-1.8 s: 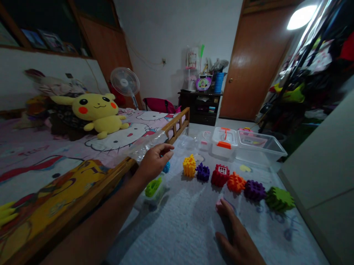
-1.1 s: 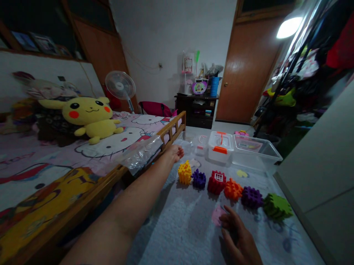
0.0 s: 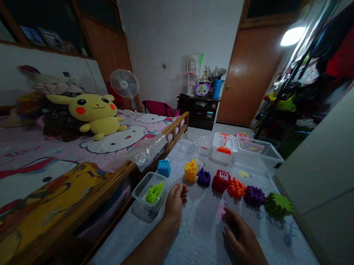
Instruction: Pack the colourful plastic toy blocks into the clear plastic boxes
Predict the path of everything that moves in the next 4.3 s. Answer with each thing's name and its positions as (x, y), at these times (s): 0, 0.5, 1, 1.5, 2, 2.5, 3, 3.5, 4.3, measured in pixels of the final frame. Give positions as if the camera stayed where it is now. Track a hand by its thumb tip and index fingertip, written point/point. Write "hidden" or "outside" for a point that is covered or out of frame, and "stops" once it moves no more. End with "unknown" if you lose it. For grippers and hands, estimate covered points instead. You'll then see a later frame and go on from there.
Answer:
clear plastic clamshell box: (188, 144) (188, 144) (188, 144) (186, 147) (185, 146) (187, 143) (203, 142) (221, 231) (211, 230)
left hand: (184, 184)/(185, 188) (179, 175)/(178, 170) (180, 173)/(181, 169) (181, 173)/(182, 170) (181, 173)/(183, 170) (182, 173)/(183, 170) (181, 174)/(182, 170) (177, 179)/(185, 178) (189, 182)/(196, 187)
right hand: (226, 227)/(223, 209) (218, 199)/(210, 191) (198, 150)/(194, 148) (191, 148)/(191, 145) (189, 148)/(190, 145) (195, 141)/(192, 140) (230, 159)/(226, 163) outside/(257, 260) outside/(226, 221)

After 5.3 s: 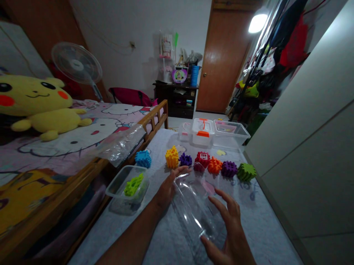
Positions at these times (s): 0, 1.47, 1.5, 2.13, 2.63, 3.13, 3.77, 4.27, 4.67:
clear plastic clamshell box: (196, 210) (211, 214) (211, 214) (199, 212) (197, 212) (197, 213) (198, 213) (205, 216) (203, 221)
dark indigo gear block: (186, 160) (186, 160) (186, 160) (181, 162) (181, 163) (181, 164) (184, 166) (188, 169) (188, 208)
left hand: (173, 169)/(187, 169) (184, 185)/(186, 179) (184, 187)/(187, 179) (186, 189)/(187, 182) (186, 189)/(188, 183) (185, 190)/(188, 182) (187, 190)/(188, 183) (187, 187)/(190, 183) (187, 185)/(189, 183)
right hand: (206, 231)/(210, 199) (242, 231)/(238, 211) (241, 226)/(237, 207) (184, 169)/(180, 150) (185, 168)/(180, 152) (179, 164)/(179, 158) (184, 162)/(180, 154) (195, 176)/(184, 163) (193, 207)/(183, 200)

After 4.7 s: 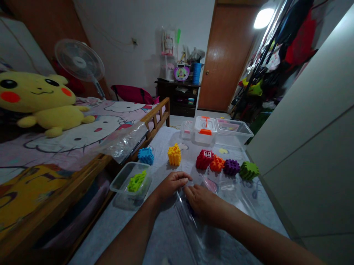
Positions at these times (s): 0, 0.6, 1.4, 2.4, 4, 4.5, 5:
clear plastic clamshell box: (206, 218) (206, 219) (208, 218) (214, 215) stops
dark indigo gear block: (191, 205) (188, 200) (189, 196) stops
right hand: (195, 204)/(185, 197) (191, 206)/(184, 190) (201, 201)/(188, 182) (219, 173)/(216, 171) unknown

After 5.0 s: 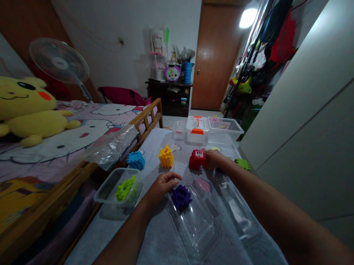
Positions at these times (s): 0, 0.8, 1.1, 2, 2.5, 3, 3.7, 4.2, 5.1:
clear plastic clamshell box: (207, 213) (206, 214) (200, 226) (200, 226) (199, 227) (200, 227) (206, 219) (203, 214) (190, 211)
orange gear block: hidden (210, 151) (198, 214) (197, 226) (196, 222) (195, 221) (198, 217) stops
left hand: (180, 183)/(182, 181) (180, 183)/(182, 180) (180, 183)/(182, 180) (180, 182)/(182, 180) (180, 182)/(182, 180) (183, 186)/(182, 180) (182, 185)/(182, 181) (179, 182)/(180, 179) (171, 170)/(179, 178)

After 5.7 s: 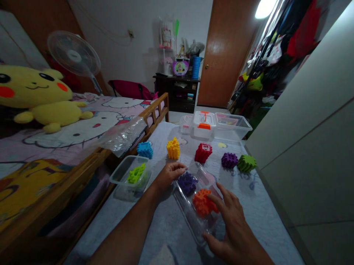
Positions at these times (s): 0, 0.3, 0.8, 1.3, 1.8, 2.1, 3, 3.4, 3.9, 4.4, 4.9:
clear plastic clamshell box: (198, 200) (198, 201) (201, 203) (203, 204) (194, 204) (185, 202) (167, 204) (155, 216) (139, 238) (110, 242) (103, 235)
dark indigo gear block: (188, 183) (188, 183) (188, 183) (188, 183) (184, 182) (179, 179) (169, 181) (158, 189) (144, 207) (123, 209) (118, 203)
orange gear block: (204, 202) (204, 202) (204, 202) (204, 202) (197, 205) (187, 204) (167, 208) (155, 221) (138, 250) (104, 256) (93, 249)
small clear tub with lime green block: (131, 176) (131, 176) (131, 176) (131, 176) (131, 176) (131, 176) (132, 178) (133, 177) (134, 175) (133, 175) (136, 170)
left hand: (188, 171)/(188, 171) (188, 170)/(188, 171) (188, 172)/(188, 171) (187, 170)/(186, 169) (180, 194)/(178, 176) (170, 189)/(173, 177) (116, 178)/(115, 170) (122, 172)/(122, 170) (121, 171)/(122, 170) (112, 173)/(122, 172) (121, 175)/(124, 165)
right hand: (209, 232)/(206, 197) (209, 233)/(208, 200) (219, 195)/(215, 194) (218, 194)/(214, 194) (210, 197)/(207, 194) (202, 198)/(201, 196) (182, 212)/(182, 212) (171, 227)/(170, 223) (162, 260)/(155, 247) outside/(126, 255) (114, 257)/(127, 241)

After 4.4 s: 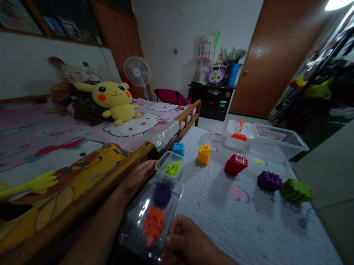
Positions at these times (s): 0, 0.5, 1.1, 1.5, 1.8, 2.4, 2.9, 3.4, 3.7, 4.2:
clear plastic clamshell box: (155, 216) (150, 208) (152, 205) (154, 200) (155, 203) (148, 201) stops
dark indigo gear block: (162, 194) (158, 188) (159, 187) (160, 184) (163, 185) (157, 183) stops
orange gear block: (154, 223) (148, 214) (148, 213) (149, 208) (149, 209) (144, 208) stops
small clear tub with lime green block: (170, 169) (172, 165) stops
left hand: (156, 162)/(162, 164) (161, 167)/(163, 159) (163, 170)/(169, 170) (163, 167)/(168, 167) (161, 168)/(169, 159) (219, 189)/(224, 178) (207, 198)/(213, 189) (188, 208)/(194, 205) (183, 215)/(191, 214) (217, 190)/(223, 184)
right hand: (164, 243)/(160, 233) (155, 229)/(161, 222) (155, 228)/(163, 222) (156, 221)/(163, 217) (159, 222)/(165, 218) (206, 196)/(205, 196) (209, 186)/(206, 185) (185, 173)/(175, 170) (182, 173)/(174, 174) (204, 159)/(199, 160)

